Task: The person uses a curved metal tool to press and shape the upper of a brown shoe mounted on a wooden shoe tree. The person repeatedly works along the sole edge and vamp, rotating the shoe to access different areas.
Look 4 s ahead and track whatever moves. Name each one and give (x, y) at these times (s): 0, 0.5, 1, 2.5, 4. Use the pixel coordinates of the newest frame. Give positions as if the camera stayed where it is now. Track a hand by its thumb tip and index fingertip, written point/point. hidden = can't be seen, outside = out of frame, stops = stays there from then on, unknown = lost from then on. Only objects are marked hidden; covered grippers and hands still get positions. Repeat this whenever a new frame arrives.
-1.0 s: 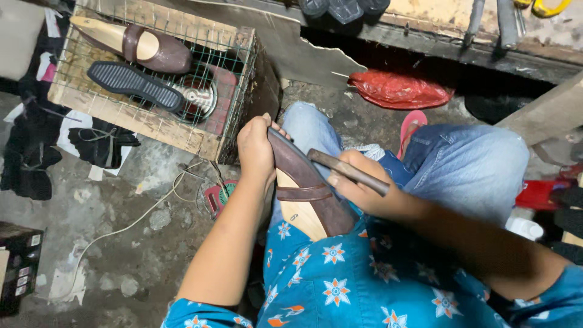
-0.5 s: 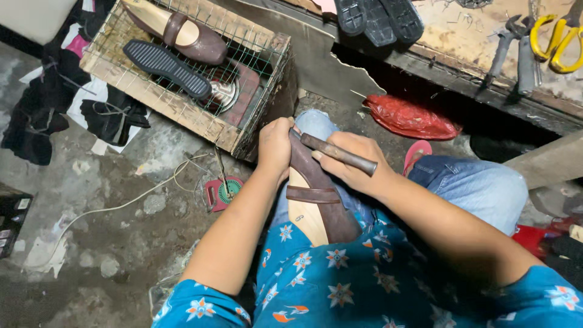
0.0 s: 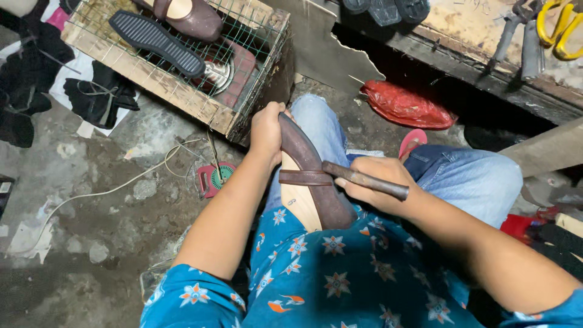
brown strap shoe on wooden last: (310, 179) (316, 177) (285, 119) (381, 138) (391, 141)
curved metal tool: (364, 180) (349, 134) (353, 117) (453, 171) (441, 187)
left hand: (281, 100)/(287, 111) (284, 93)/(298, 111) (227, 7)/(274, 48) (376, 87)/(380, 66) (388, 79)/(394, 70)
right hand: (344, 186)/(353, 185) (321, 146)/(333, 138) (329, 123)/(342, 123) (409, 159)/(427, 159) (405, 172)/(422, 175)

